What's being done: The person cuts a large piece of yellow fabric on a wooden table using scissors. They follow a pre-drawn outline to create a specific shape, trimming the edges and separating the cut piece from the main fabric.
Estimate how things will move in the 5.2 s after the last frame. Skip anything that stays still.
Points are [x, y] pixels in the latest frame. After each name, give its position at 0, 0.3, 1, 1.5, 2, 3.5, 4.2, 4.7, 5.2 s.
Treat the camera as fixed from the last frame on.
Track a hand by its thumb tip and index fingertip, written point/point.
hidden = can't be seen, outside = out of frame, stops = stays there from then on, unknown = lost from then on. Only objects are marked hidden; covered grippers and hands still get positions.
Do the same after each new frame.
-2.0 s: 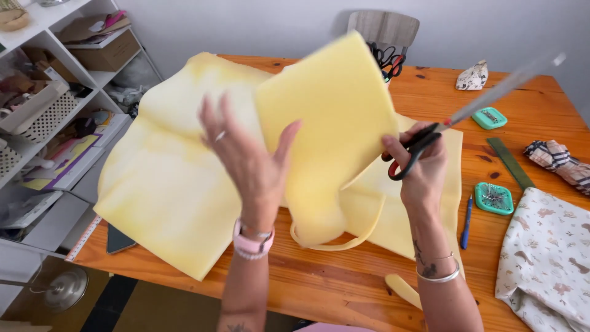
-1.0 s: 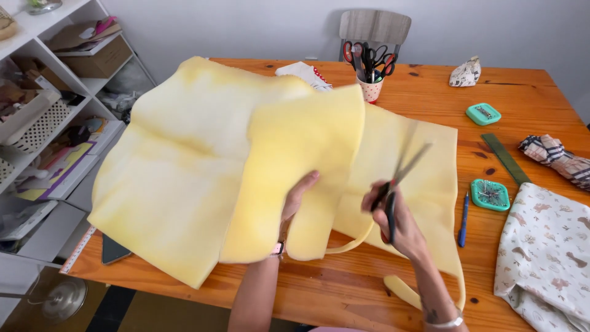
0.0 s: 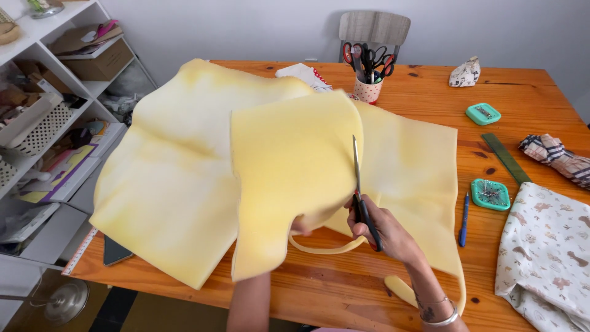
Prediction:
black and red handled scissors: [359, 196] [359, 201] [354, 201] [352, 200] [358, 195] [407, 180] [428, 169] [424, 182] [366, 218]
yellow foam cutout with two legs: [293, 171] [291, 166] [280, 143] [285, 149] [291, 163] [317, 163] [351, 159] [323, 114] [327, 117]
left hand: [238, 161]/[263, 155] [203, 142]/[242, 130] [246, 155]/[245, 134] [254, 163]/[255, 143] [272, 181]/[269, 164] [289, 171]/[290, 148] [310, 128]/[315, 111] [295, 123]/[293, 107] [310, 140]/[302, 124]
right hand: [350, 225]/[352, 217] [352, 234]/[355, 219] [361, 240]/[349, 230] [353, 237]/[335, 226] [353, 228]/[337, 203] [372, 204]/[389, 184] [387, 188]/[406, 176] [429, 198]/[399, 186] [380, 246]/[369, 251]

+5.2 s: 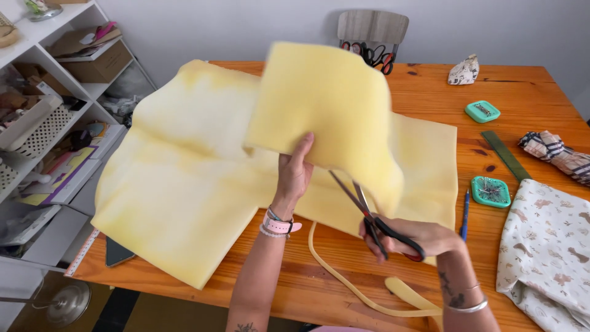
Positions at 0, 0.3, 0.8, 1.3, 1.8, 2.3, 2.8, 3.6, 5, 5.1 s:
black and red handled scissors: [368, 216] [374, 224] [357, 195] [356, 193] [353, 194] [353, 195] [353, 189] [442, 201] stops
yellow foam cutout with two legs: [327, 115] [320, 109] [329, 111] [330, 119] [355, 131] [355, 135] [354, 130] [371, 117] [399, 193] [399, 193]
long thin yellow foam scrap strip: [396, 313] [396, 313] [396, 313] [396, 313] [396, 313] [396, 313] [396, 313] [396, 313] [439, 280] [436, 248]
left hand: [311, 139]/[303, 123] [302, 135]/[299, 123] [311, 132]/[307, 114] [307, 133]/[308, 123] [309, 134]/[315, 125] [326, 134]/[333, 129] [331, 127]/[338, 121] [327, 133]/[331, 116] [438, 284]/[449, 271] [428, 252]/[446, 244]
right hand: [382, 243]/[372, 249] [397, 257]/[388, 258] [374, 219]/[364, 225] [368, 221]/[370, 227] [370, 227]/[373, 221] [366, 230]/[373, 222] [364, 221]/[371, 214] [444, 223]/[458, 215] [453, 231]/[454, 210] [448, 231]/[449, 203]

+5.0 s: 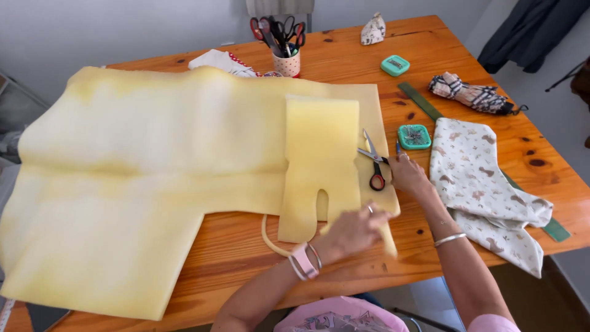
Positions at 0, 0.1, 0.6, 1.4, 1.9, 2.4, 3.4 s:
black and red handled scissors: [376, 159] [376, 158] [409, 114] [397, 177] [384, 171] [363, 159] [363, 163]
long thin yellow foam scrap strip: [383, 231] [375, 203] [329, 172] [317, 179] [307, 176] [273, 183] [326, 202]
left hand: [383, 234]/[390, 220] [370, 208]/[383, 196] [358, 158]/[344, 170] [361, 137]/[347, 153] [346, 129]/[335, 147] [281, 79]/[309, 75] [322, 215]/[313, 177]
right hand: [391, 182]/[388, 163] [387, 183]/[383, 158] [397, 136]/[422, 109] [412, 211]/[404, 179] [409, 200]/[391, 165] [368, 175]/[366, 168] [343, 220]/[339, 206]

